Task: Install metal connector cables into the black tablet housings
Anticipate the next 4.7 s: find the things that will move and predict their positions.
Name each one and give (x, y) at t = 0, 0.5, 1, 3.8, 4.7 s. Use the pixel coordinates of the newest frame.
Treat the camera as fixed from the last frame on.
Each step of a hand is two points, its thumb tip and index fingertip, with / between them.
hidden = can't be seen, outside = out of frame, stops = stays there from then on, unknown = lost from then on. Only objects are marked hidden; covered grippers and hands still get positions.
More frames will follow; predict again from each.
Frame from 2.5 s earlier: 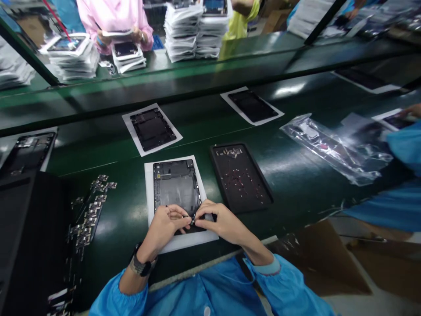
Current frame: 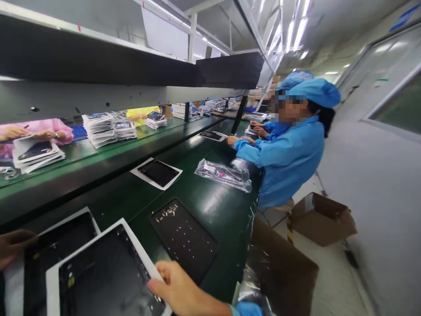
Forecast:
black tablet housing on white sheet: (105, 281) (117, 310) outside stops

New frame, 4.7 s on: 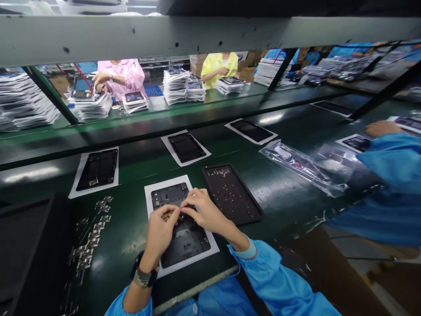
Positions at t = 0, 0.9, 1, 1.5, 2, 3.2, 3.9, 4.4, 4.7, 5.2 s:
flex cable with metal connector: (180, 211) (174, 209) (173, 208) (175, 215) (175, 219) (175, 220) (176, 218) (150, 211) (143, 212) (163, 224)
left hand: (182, 208)/(182, 211) (173, 206)/(172, 204) (172, 206)/(171, 204) (173, 212)/(174, 212) (175, 216)/(175, 216) (174, 216)/(174, 217) (177, 216)/(174, 216) (149, 208)/(146, 206) (146, 214)/(140, 206) (169, 224)/(159, 223)
right hand: (181, 209)/(181, 211) (176, 208)/(176, 213) (176, 207)/(175, 211) (175, 219)/(178, 223) (176, 223)/(179, 227) (175, 223)/(178, 228) (176, 220)/(177, 224) (195, 217)/(198, 222) (193, 233)/(197, 238) (194, 231)/(195, 233)

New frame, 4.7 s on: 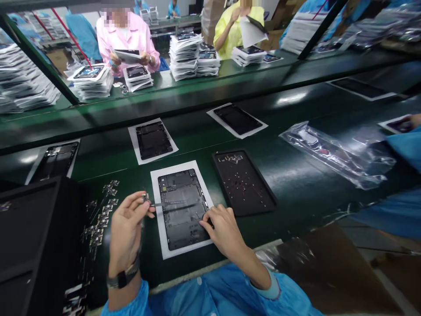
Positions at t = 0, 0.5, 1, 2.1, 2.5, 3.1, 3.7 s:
flex cable with metal connector: (148, 199) (170, 211) (172, 211) (197, 223) (200, 225) stops
left hand: (152, 202)/(145, 193) (176, 212)/(165, 210) (177, 211)/(169, 210) (200, 224)/(193, 218) (201, 223)/(196, 220) stops
right hand: (201, 220)/(204, 225) (202, 218)/(202, 219) (202, 228)/(199, 229) (203, 224)/(198, 230) (204, 226)/(200, 232) (204, 227)/(203, 236) (205, 227)/(201, 236)

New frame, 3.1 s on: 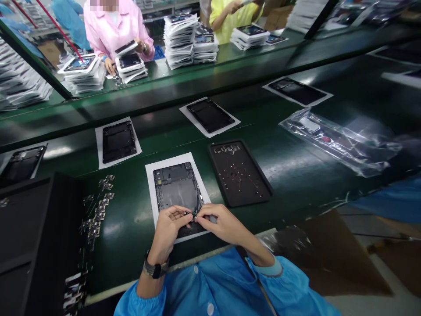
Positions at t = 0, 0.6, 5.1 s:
black tablet housing on white sheet: (179, 198) (179, 198) (121, 137)
flex cable with metal connector: (194, 217) (195, 218) (106, 155)
left hand: (195, 214)/(191, 212) (195, 217)/(190, 214) (118, 117)/(113, 117)

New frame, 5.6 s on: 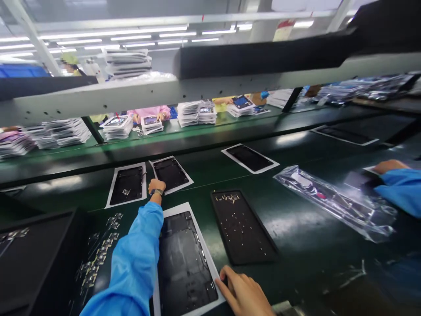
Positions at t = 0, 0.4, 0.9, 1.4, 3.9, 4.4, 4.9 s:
black tablet housing on white sheet: (170, 174) (167, 192) (160, 238) (166, 275) stops

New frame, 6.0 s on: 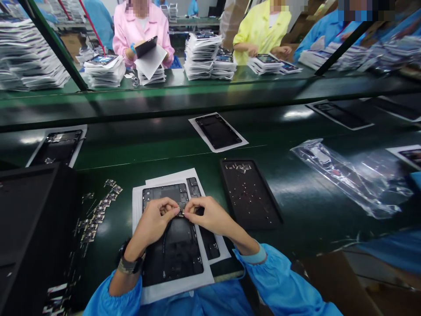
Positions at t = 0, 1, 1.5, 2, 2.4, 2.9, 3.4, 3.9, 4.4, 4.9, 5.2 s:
flex cable with metal connector: (182, 212) (183, 218) (182, 215) (142, 229) (161, 245) (182, 246) (182, 252) (183, 256) (180, 260) (182, 263) (182, 264)
left hand: (181, 208)/(180, 211) (183, 212)/(182, 215) (179, 211)/(177, 213) (147, 229)/(140, 221) (168, 244)/(162, 241) (178, 247)/(173, 243) (183, 252)/(180, 248) (186, 255)/(184, 261) (181, 255)/(176, 253) (183, 258)/(178, 256) (182, 260)/(177, 258)
right hand: (185, 214)/(186, 218) (184, 219)/(186, 220) (187, 218)/(186, 214) (187, 246)/(188, 252) (188, 250)/(184, 253) (189, 251)/(186, 255) (189, 254)/(188, 258) (187, 255)/(186, 262) (184, 257)/(183, 265) (184, 260)/(186, 268) (183, 262)/(185, 268)

